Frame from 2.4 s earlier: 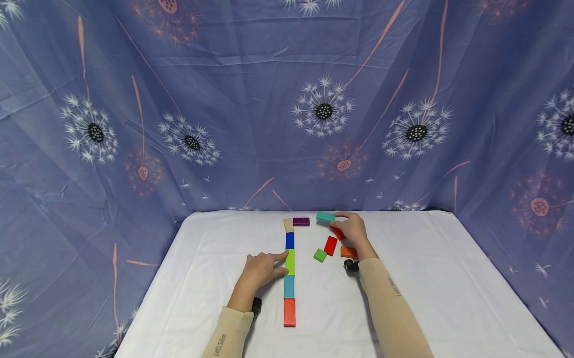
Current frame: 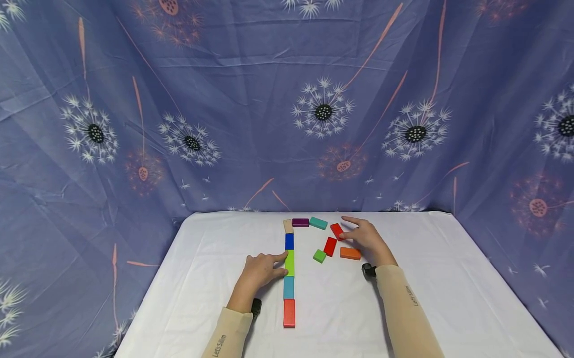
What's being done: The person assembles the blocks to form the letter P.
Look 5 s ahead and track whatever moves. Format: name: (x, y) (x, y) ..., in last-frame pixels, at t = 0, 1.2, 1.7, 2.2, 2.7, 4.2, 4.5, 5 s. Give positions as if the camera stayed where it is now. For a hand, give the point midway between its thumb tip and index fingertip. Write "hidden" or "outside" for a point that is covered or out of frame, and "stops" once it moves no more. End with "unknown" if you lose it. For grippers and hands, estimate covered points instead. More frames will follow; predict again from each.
red rectangular block: (337, 231) (337, 232) (328, 228) (319, 232) (324, 234) (330, 234) stops
right hand: (341, 227) (340, 234) (330, 229) (321, 233) (324, 236) (332, 236) stops

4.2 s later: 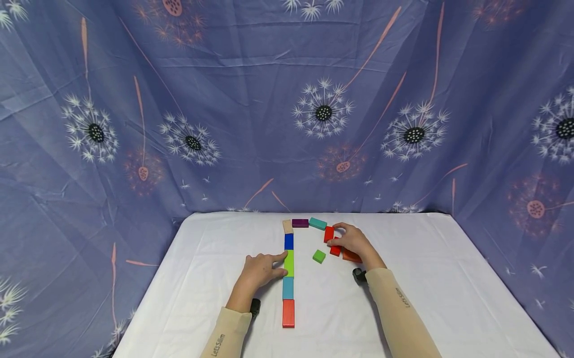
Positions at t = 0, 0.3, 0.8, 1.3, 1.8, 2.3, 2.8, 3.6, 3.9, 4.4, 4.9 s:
small green square block: (319, 257) (319, 257) (319, 257) (319, 257) (319, 256) (319, 255) (308, 253) (299, 252) stops
right hand: (331, 236) (332, 236) (330, 235) (324, 256) (323, 262) (324, 262) (312, 256) (304, 253) (303, 252) (306, 250) (340, 244)

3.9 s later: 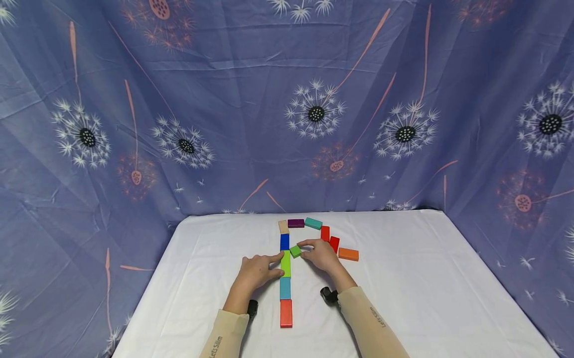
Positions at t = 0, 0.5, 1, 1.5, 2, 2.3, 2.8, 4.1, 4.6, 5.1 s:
right hand: (299, 252) (301, 250) (336, 243) (339, 249) (339, 253) (333, 255) (333, 254) (334, 253) (346, 247) (359, 258)

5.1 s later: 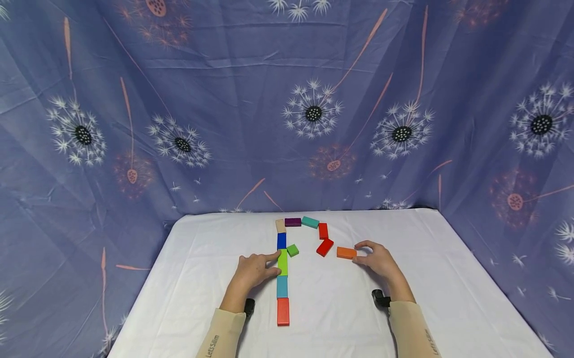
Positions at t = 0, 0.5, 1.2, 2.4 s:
orange rectangular block: (346, 253) (343, 252) (312, 261) (310, 261)
right hand: (355, 256) (351, 255) (319, 264) (317, 265)

